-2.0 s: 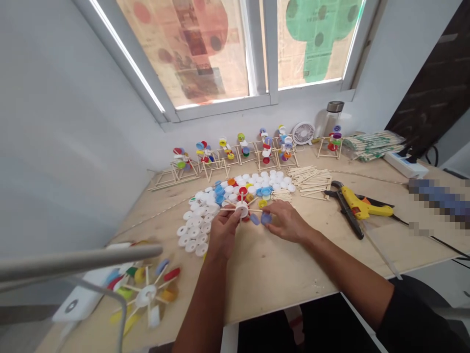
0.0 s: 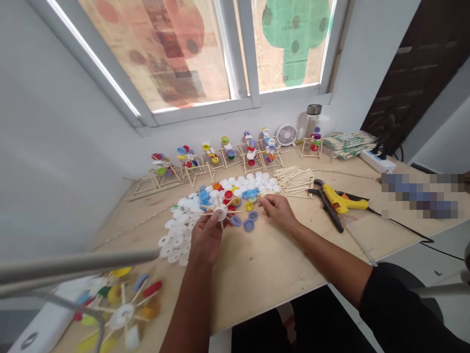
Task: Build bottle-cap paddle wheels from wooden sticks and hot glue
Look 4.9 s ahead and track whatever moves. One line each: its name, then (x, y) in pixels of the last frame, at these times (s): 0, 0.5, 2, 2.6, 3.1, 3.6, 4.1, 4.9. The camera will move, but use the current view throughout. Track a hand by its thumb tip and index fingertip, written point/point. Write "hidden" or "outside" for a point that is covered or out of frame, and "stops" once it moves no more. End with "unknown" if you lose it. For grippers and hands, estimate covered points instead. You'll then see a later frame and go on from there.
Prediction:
yellow hot glue gun: (337, 201) (337, 201) (337, 201) (335, 199) (336, 197) (274, 179) (260, 197) (254, 208)
yellow bottle cap: (250, 206) (250, 206) (256, 224) stops
left hand: (218, 215)/(219, 214) (216, 214)/(216, 212) (216, 213)/(214, 211) (225, 215)/(223, 212) (229, 216)/(226, 213) (225, 214)/(218, 212) (220, 212)/(211, 213) (218, 213)/(206, 209)
right hand: (259, 200)/(257, 209) (259, 208)/(253, 207) (264, 220)/(258, 224) (350, 208)/(340, 197) (343, 205)/(339, 197) (268, 186)/(271, 187) (251, 204)/(253, 202) (245, 215)/(253, 216)

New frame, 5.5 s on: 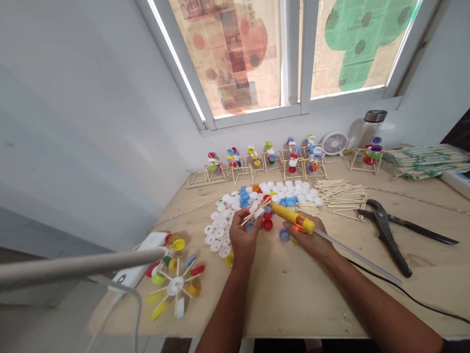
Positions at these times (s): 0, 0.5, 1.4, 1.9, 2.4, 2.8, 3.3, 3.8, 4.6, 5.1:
yellow hot glue gun: (295, 219) (296, 219) (298, 216) (296, 216) (322, 201) (393, 209) (408, 232) (403, 231) (398, 235) (398, 235)
yellow bottle cap: (295, 239) (295, 239) (295, 239) (295, 239) (295, 239) (295, 239) (295, 239) (295, 239) (297, 235) (300, 216)
right hand: (285, 224)/(293, 230) (285, 223)/(295, 231) (288, 221)/(296, 228) (288, 221)/(295, 228) (312, 199)/(316, 201) (375, 211)/(385, 211) (410, 238)/(410, 234) (411, 242)/(406, 228) (298, 238)/(300, 232) (300, 222)/(298, 215)

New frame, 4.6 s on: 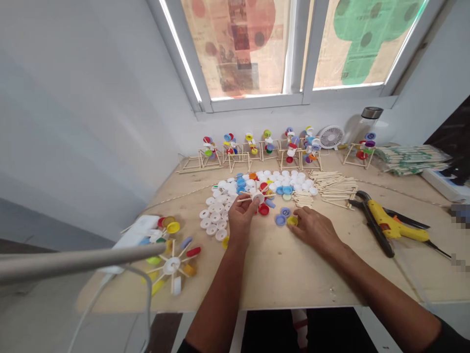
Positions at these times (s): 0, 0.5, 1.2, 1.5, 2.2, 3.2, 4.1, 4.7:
white cap hub with wooden spokes: (258, 198) (261, 198) (267, 201) (268, 201) (270, 203) (279, 213) (261, 199) (255, 198)
yellow bottle cap: (292, 221) (297, 202) (285, 203) (284, 204) (284, 206) (292, 223) (272, 208) (266, 204)
left hand: (260, 200)/(253, 198) (263, 202)/(257, 199) (270, 205)/(264, 200) (272, 205)/(265, 201) (272, 207)/(265, 202) (280, 216)/(280, 209) (262, 203)/(257, 197) (255, 200)/(250, 196)
right hand: (292, 224)/(294, 218) (297, 208)/(295, 201) (287, 206)/(282, 200) (286, 207)/(281, 201) (286, 209)/(280, 203) (285, 215)/(281, 213) (291, 207)/(289, 203) (285, 220)/(279, 210)

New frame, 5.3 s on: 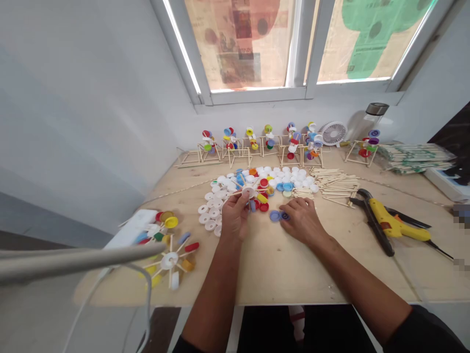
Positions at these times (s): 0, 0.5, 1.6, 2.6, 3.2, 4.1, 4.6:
white cap hub with wooden spokes: (248, 193) (246, 192) (252, 193) (265, 199) stops
yellow hot glue gun: (387, 220) (387, 220) (387, 220) (385, 220) (391, 215) (310, 216) (309, 215)
yellow bottle cap: (262, 198) (259, 197) (264, 199) (277, 205) (277, 204) stops
blue bottle cap: (284, 216) hidden (290, 204) stops
red bottle cap: (264, 207) (263, 207) (275, 227) stops
left hand: (250, 193)/(246, 192) (247, 192)/(243, 192) (253, 196)/(249, 194) (266, 203)/(258, 195) (267, 203)/(259, 198) (269, 204)/(260, 194) (270, 206)/(261, 194)
right hand: (283, 219)/(280, 211) (261, 211)/(268, 205) (277, 231)/(277, 228) (402, 236)/(393, 221) (386, 224)/(388, 219) (301, 222)/(305, 229) (300, 221)/(302, 225)

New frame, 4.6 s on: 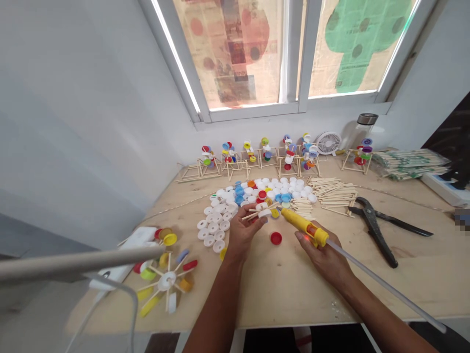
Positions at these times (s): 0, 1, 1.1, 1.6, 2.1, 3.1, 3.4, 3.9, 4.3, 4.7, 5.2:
white cap hub with wooden spokes: (263, 209) (262, 209) (262, 209) (262, 209) (259, 210) (243, 207) (243, 207) (242, 206) (246, 207) (253, 208) (259, 208)
yellow hot glue gun: (306, 227) (308, 227) (309, 228) (329, 214) (353, 225) (386, 225) stops
yellow bottle cap: (275, 213) (275, 213) (274, 213) (274, 216) (272, 216) (259, 209) (258, 210) (257, 209) (259, 210) (264, 214) (270, 219)
blue bottle cap: (275, 213) (275, 213) (275, 213) (275, 213) (275, 213) (275, 213) (275, 213) (274, 211) (275, 212) (278, 203) (278, 208)
left hand: (267, 219)/(258, 207) (266, 218)/(257, 206) (266, 217)/(257, 207) (267, 218)/(258, 214) (261, 215)/(254, 208) (243, 208)/(241, 205) (244, 208)/(241, 204) (244, 208)/(238, 203) (246, 208)/(241, 204) (255, 211)/(248, 204) (262, 216)/(256, 208)
right hand: (299, 233)/(301, 238) (301, 232)/(306, 238) (301, 232)/(306, 239) (316, 221)/(319, 225) (344, 232)/(346, 229) (402, 238)/(389, 219) (339, 232)/(332, 220) (274, 216)/(276, 211) (275, 214)/(276, 210) (281, 205)/(277, 201) (281, 210)/(276, 206)

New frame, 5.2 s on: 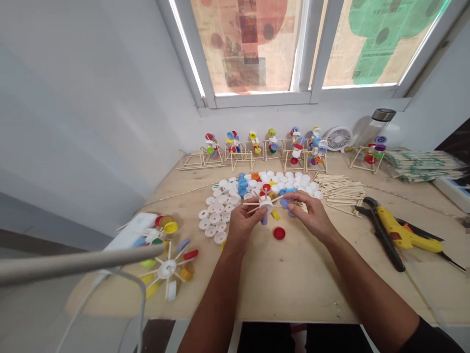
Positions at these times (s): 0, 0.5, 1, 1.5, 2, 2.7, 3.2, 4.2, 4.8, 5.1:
white cap hub with wooden spokes: (265, 202) (267, 203) (267, 203) (266, 203) (267, 203) (276, 213) (277, 209) (276, 212) (256, 200) (255, 201)
yellow bottle cap: (275, 214) (276, 215) (276, 216) (275, 216) (275, 215) (282, 233) (273, 225) (270, 221) (253, 215) (254, 215)
blue bottle cap: (285, 203) (282, 205) (281, 207) (283, 207) (282, 207) (294, 227) (286, 225) (281, 229) (265, 211) (265, 210)
left hand: (268, 210)/(262, 201) (270, 211)/(262, 202) (269, 211)/(263, 202) (269, 211)/(262, 202) (269, 211)/(262, 201) (280, 221)/(273, 207) (272, 214)/(269, 202) (278, 222)/(273, 216) (258, 206)/(250, 201) (257, 205)/(250, 200)
right hand: (288, 206)/(282, 201) (285, 208)/(280, 202) (284, 210)/(279, 205) (284, 210)/(279, 205) (284, 210)/(279, 204) (281, 218)/(280, 218) (281, 215)/(279, 208) (279, 218)/(280, 214) (294, 211)/(293, 208) (294, 214)/(292, 212)

